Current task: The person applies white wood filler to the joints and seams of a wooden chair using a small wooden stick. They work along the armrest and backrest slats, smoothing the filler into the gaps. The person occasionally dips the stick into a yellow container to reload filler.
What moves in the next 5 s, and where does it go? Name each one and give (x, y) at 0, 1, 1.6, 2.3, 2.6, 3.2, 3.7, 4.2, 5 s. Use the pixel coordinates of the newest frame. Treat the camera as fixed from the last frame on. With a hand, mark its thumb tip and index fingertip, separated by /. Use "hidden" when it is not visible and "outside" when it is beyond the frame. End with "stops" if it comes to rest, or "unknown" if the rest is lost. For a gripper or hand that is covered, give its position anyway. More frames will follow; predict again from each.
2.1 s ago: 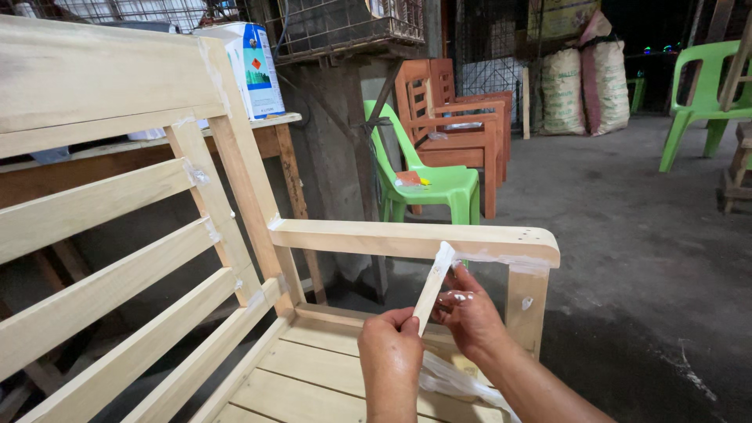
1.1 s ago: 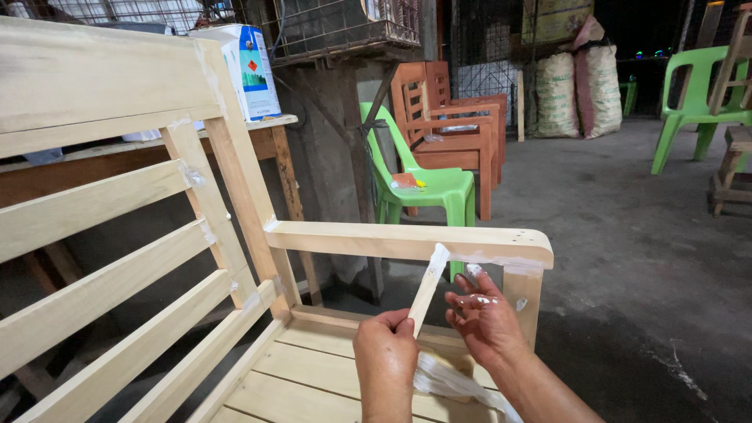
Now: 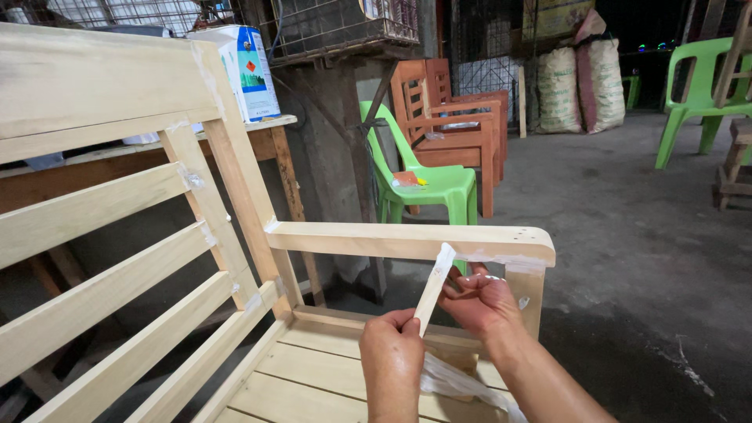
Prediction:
flat wooden stick with white filler on its tip: (431, 295) (428, 294) (429, 293) (431, 295) (433, 294) (432, 295) (422, 296) (418, 297) (414, 296)
right hand: (464, 284)/(464, 253) (462, 294)/(472, 264) (473, 287)/(474, 263) (474, 293)/(481, 265) (466, 283)/(468, 260) (468, 289)/(474, 263) (439, 284)/(446, 256) (439, 270)/(432, 260) (440, 295)/(436, 265)

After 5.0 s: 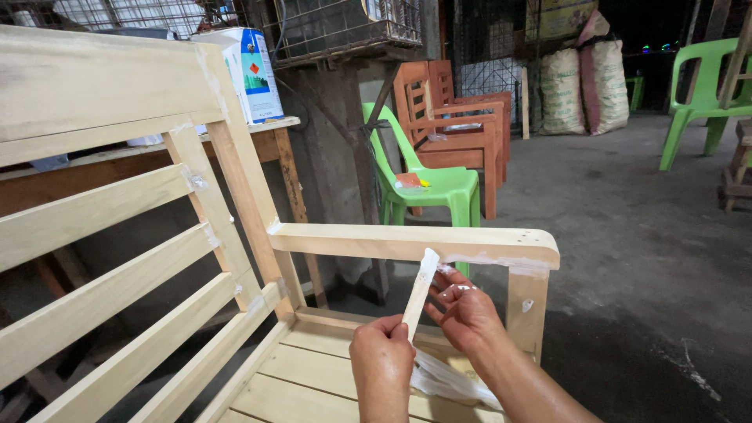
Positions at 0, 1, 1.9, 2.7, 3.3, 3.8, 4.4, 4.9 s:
right hand: (443, 297)/(439, 267) (458, 311)/(445, 265) (473, 313)/(483, 271) (462, 284)/(459, 264) (479, 333)/(496, 268) (479, 324)/(484, 264) (469, 318)/(451, 264) (483, 322)/(515, 263)

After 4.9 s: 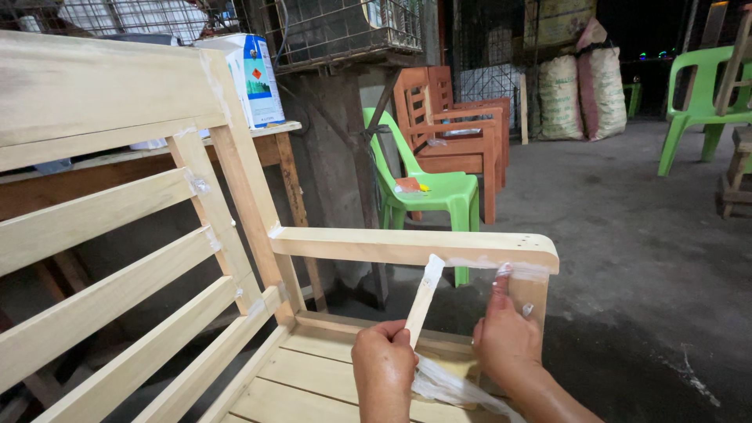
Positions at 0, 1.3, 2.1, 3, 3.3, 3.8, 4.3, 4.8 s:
right hand: (483, 327)/(515, 268) (476, 330)/(502, 270) (473, 303)/(466, 274) (486, 309)/(498, 272) (477, 299)/(487, 268) (482, 316)/(502, 287) (493, 335)/(524, 279) (495, 334)/(523, 274)

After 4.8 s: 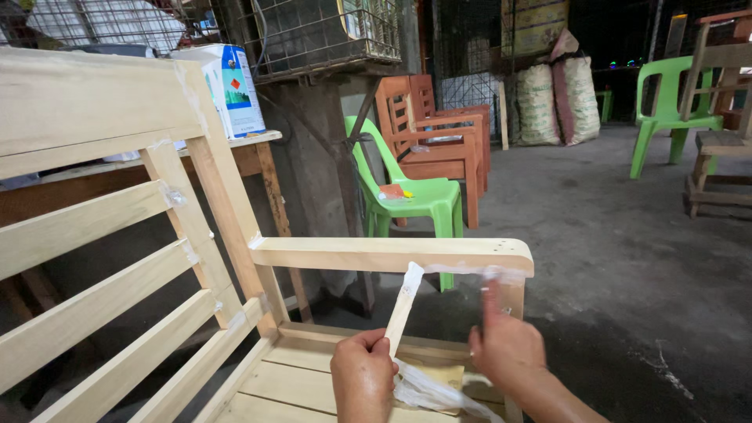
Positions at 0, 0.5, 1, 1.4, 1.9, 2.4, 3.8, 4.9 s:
flat wooden stick with white filler on its tip: (401, 313) (393, 312) (391, 311) (392, 311) (393, 311) (401, 310) (415, 310) (363, 347)
left hand: (382, 337)/(388, 334) (377, 338)/(383, 335) (375, 339)/(381, 334) (376, 338)/(385, 334) (378, 337)/(384, 333) (385, 337)/(389, 334) (397, 334)/(400, 329) (344, 380)/(344, 370)
right hand: (478, 337)/(504, 277) (459, 331)/(479, 266) (448, 333)/(433, 271) (448, 342)/(446, 276) (444, 330)/(441, 270) (501, 365)/(478, 299) (537, 357)/(497, 329) (439, 324)/(405, 280)

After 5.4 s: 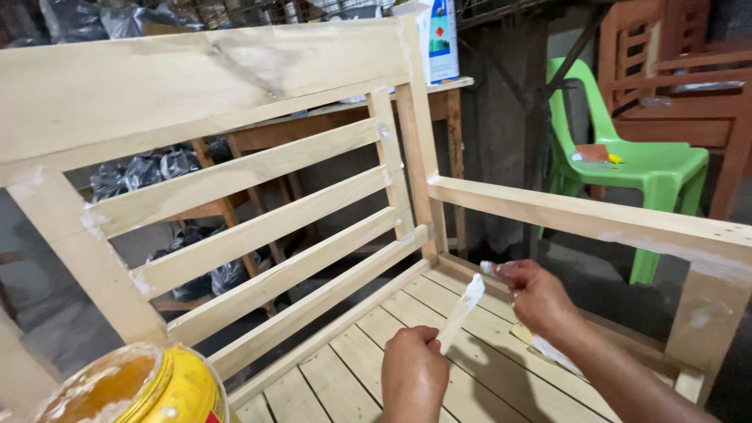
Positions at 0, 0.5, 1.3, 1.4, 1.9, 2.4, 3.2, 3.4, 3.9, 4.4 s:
flat wooden stick with white filler on its tip: (457, 318) (419, 314) (360, 301) (355, 304) (322, 332) (289, 350) outside outside outside outside
left hand: (435, 342)/(434, 329) (399, 337)/(397, 328) (350, 329)/(353, 331) (346, 332)/(350, 333) (308, 365)/(314, 353) (267, 391)/(275, 375) outside outside outside outside
right hand: (513, 286)/(489, 268) (475, 300)/(455, 274) (399, 265)/(380, 242) (395, 263)/(378, 244) (369, 290)/(342, 274) (349, 306)/(323, 283) (229, 357)/(188, 327) (162, 393)/(117, 358) outside/(43, 415) outside/(20, 417)

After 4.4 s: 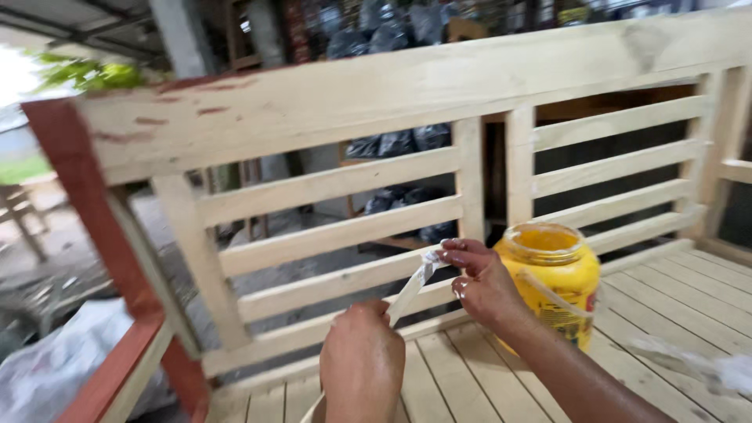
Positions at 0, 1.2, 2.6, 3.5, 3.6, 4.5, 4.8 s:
flat wooden stick with white filler on its tip: (402, 301) (346, 329) (332, 327) (333, 306) (333, 307) (337, 300) (338, 302)
left hand: (383, 318)/(389, 315) (334, 352)/(335, 349) (321, 353)/(325, 335) (322, 328)/(329, 302) (325, 336)/(331, 305) stops
right hand: (458, 286)/(435, 255) (394, 307)/(363, 284) (389, 329)/(370, 307) (396, 311)/(386, 282) (400, 310)/(392, 281) (401, 305)/(391, 279) (399, 305)/(379, 275)

